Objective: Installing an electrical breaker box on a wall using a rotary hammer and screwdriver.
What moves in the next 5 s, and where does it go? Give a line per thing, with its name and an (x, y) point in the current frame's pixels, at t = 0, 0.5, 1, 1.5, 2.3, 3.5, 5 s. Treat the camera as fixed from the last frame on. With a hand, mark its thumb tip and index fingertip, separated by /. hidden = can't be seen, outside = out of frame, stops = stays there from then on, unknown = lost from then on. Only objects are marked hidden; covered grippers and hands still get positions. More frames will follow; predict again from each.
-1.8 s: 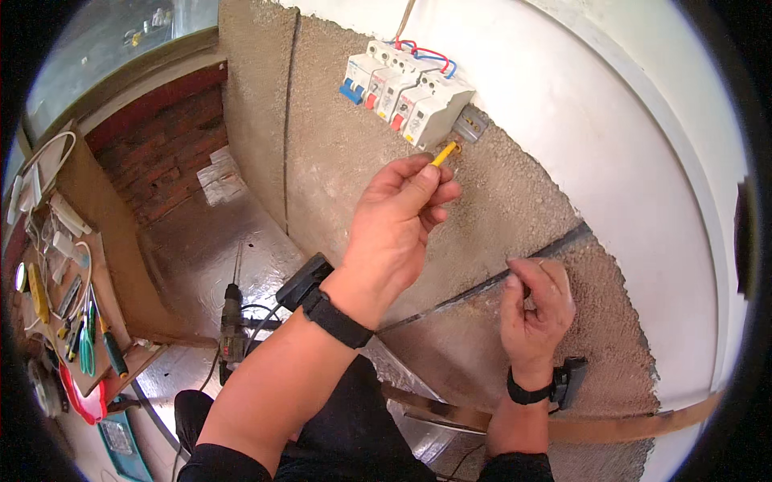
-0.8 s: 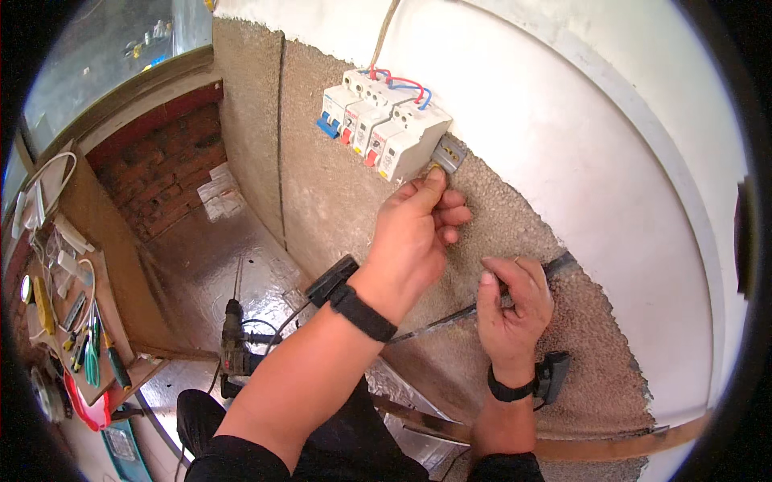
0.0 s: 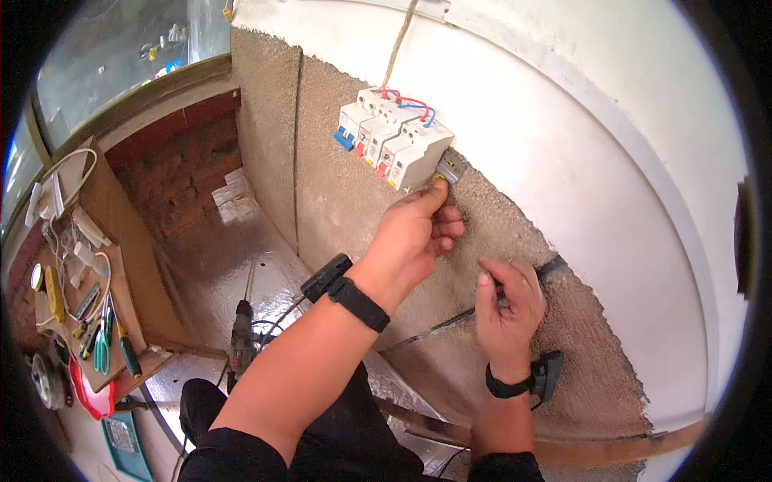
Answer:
long metal screw: hidden (434, 243) (426, 234) (417, 226) (420, 226) (432, 189) (307, 332)
left hand: (442, 187)/(446, 198) (408, 277)/(413, 285) (389, 267)/(401, 276) (402, 244)/(411, 260) (420, 235)/(429, 243) (423, 205)/(424, 211) (125, 364)/(137, 367)
right hand: (488, 277)/(489, 265) (430, 249)/(427, 235) (403, 256)/(386, 257) (436, 225)/(421, 218) (430, 216)/(412, 221) (440, 196)/(421, 191) (312, 340)/(305, 328)

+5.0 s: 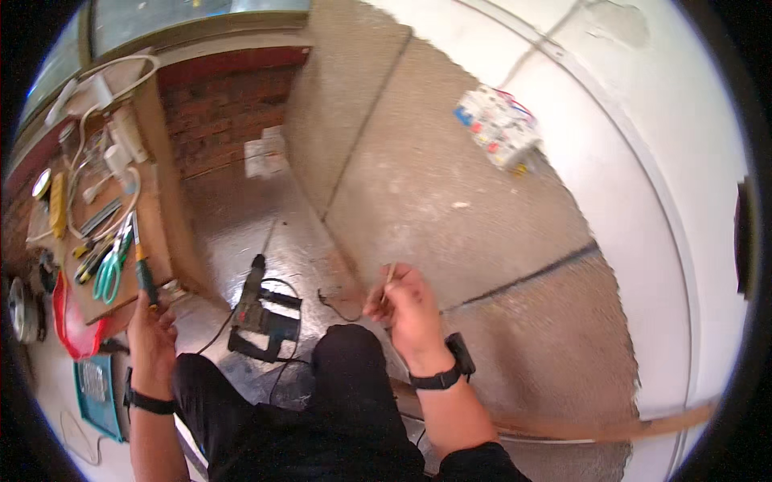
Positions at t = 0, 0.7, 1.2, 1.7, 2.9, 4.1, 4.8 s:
screwdriver with green and orange handle: (141, 261) (428, 289) (496, 237) (495, 240) (478, 229) (452, 236) (503, 201)
left hand: (139, 289)/(152, 296) (402, 336)/(396, 305) (482, 270)/(471, 255) (483, 272)/(472, 251) (459, 263)/(445, 236) (421, 261)/(426, 233) (506, 223)/(521, 188)
right hand: (393, 286)/(385, 274) (476, 241)/(450, 242) (514, 205)/(494, 220) (513, 206)/(494, 223) (553, 204)/(541, 180) stops

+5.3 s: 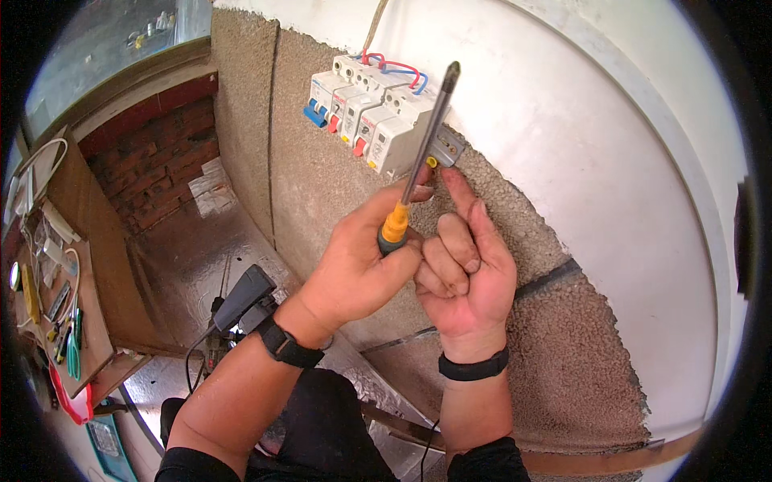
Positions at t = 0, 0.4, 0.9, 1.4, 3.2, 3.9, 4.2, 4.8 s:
screwdriver with green and orange handle: (397, 221) (406, 217) (423, 219) (254, 384) (54, 320) (49, 316) (59, 349) (138, 429)
small round-headed metal key: hidden hidden hidden hidden hidden hidden (78, 364) (148, 371)
left hand: (406, 250)/(422, 194) (404, 246)/(420, 189) (410, 250)/(419, 187) (256, 404)/(254, 376) (59, 337)/(55, 329) (56, 330)/(51, 322) (64, 366)/(59, 353) (152, 453)/(135, 424)
right hand: (483, 204)/(450, 170) (481, 205)/(447, 172) (483, 202)/(448, 172) (349, 304)/(328, 295) (103, 343)/(98, 334) (100, 344)/(95, 333) (85, 371)/(80, 353) (152, 379)/(148, 371)

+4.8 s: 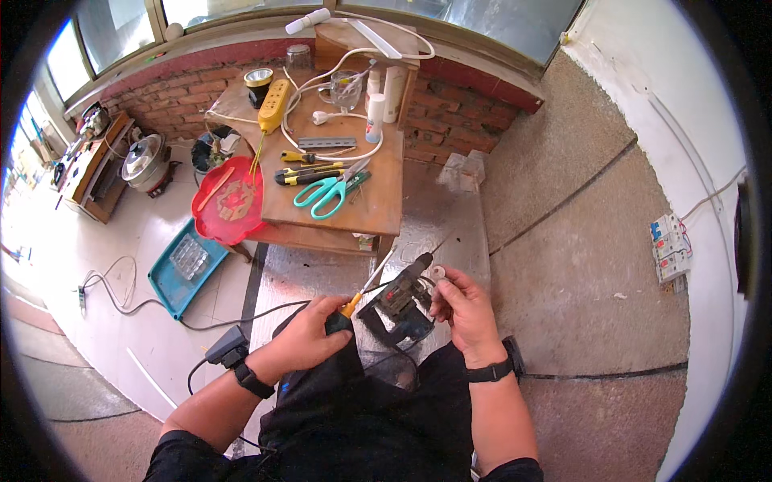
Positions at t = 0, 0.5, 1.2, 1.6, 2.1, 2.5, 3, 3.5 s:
long metal screw: hidden hidden hidden (391, 276) (456, 319) (475, 335) (485, 343) (515, 348)
screwdriver with green and orange handle: (351, 305) (317, 277) (290, 274) (335, 256) (399, 293) (424, 318) (463, 320) (500, 335)
small round-headed metal key: (438, 275) (416, 233) hidden hidden (481, 319) (487, 331) (482, 352) (507, 357)
left hand: (347, 334)/(347, 298) (328, 302)/(321, 283) (300, 295)/(294, 282) (364, 282)/(353, 266) (434, 326)/(423, 305) (453, 347)/(444, 329) (478, 353)/(473, 331) (503, 360)/(507, 341)
right hand: (441, 283)/(433, 274) (412, 238)/(406, 236) (375, 206)/(381, 203) (417, 284)/(422, 275) (488, 331)/(486, 316) (493, 342)/(495, 328) (485, 360)/(486, 349) (520, 359)/(506, 350)

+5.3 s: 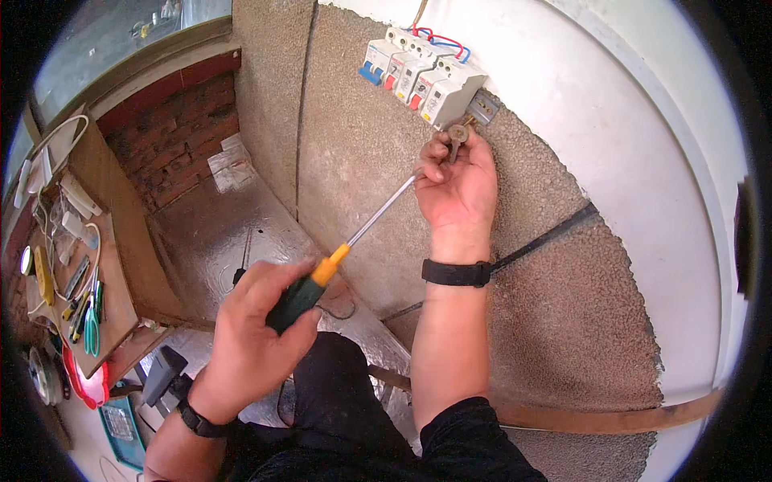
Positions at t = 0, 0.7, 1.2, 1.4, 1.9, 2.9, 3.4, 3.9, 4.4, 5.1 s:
screwdriver with green and orange handle: (328, 266) (366, 204) (369, 206) (369, 204) (373, 204) (384, 187) stops
small round-headed metal key: (457, 137) (456, 136) (454, 137) (455, 135) (454, 136) (472, 124) stops
left hand: (308, 316)/(304, 270) (338, 254)/(334, 208) (340, 252)/(335, 209) (342, 249)/(333, 213) (346, 240)/(339, 210) (330, 251)/(328, 210) (337, 234)/(313, 194) (333, 247)/(328, 227) (332, 241)/(327, 194) (342, 236)/(343, 197)
right hand: (469, 130)/(460, 134) (466, 128)/(458, 128) (466, 128)/(457, 127) (465, 128)/(456, 126) (464, 129)/(453, 128) (439, 149)/(413, 149) (451, 136)/(426, 139) (454, 140)/(434, 141) (454, 137)/(436, 137) (459, 137)/(438, 135)

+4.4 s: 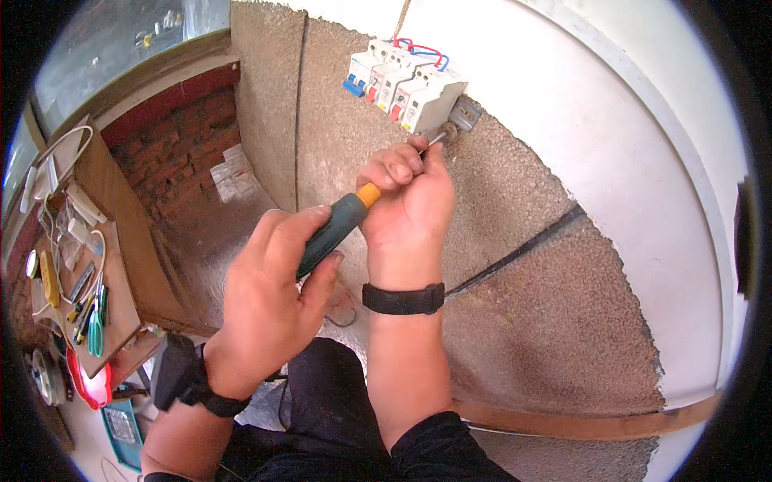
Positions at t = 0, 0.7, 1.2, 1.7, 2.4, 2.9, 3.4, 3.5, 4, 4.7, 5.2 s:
screwdriver with green and orange handle: (368, 194) (368, 192) (373, 197) (373, 194) (373, 191) (381, 195) (379, 196) (381, 194) (384, 196) (380, 190) (376, 194)
left hand: (319, 248)/(314, 204) (326, 243)/(326, 206) (330, 258)/(332, 228) (336, 253)/(327, 210) (333, 239)/(331, 195) (344, 251)/(343, 211) (347, 267)/(344, 223) (342, 259)/(348, 205) (345, 266)/(347, 214) (344, 248)/(332, 204) (338, 226)/(337, 211)
right hand: (441, 146)/(421, 147) (445, 145)/(423, 144) (441, 147)/(418, 151) (440, 143)/(417, 146) (445, 143)/(423, 144) (451, 142)/(433, 147) (448, 139)/(428, 141) (448, 142)/(426, 140) (450, 151)/(424, 146) (462, 138)/(436, 151) (458, 139)/(436, 152)

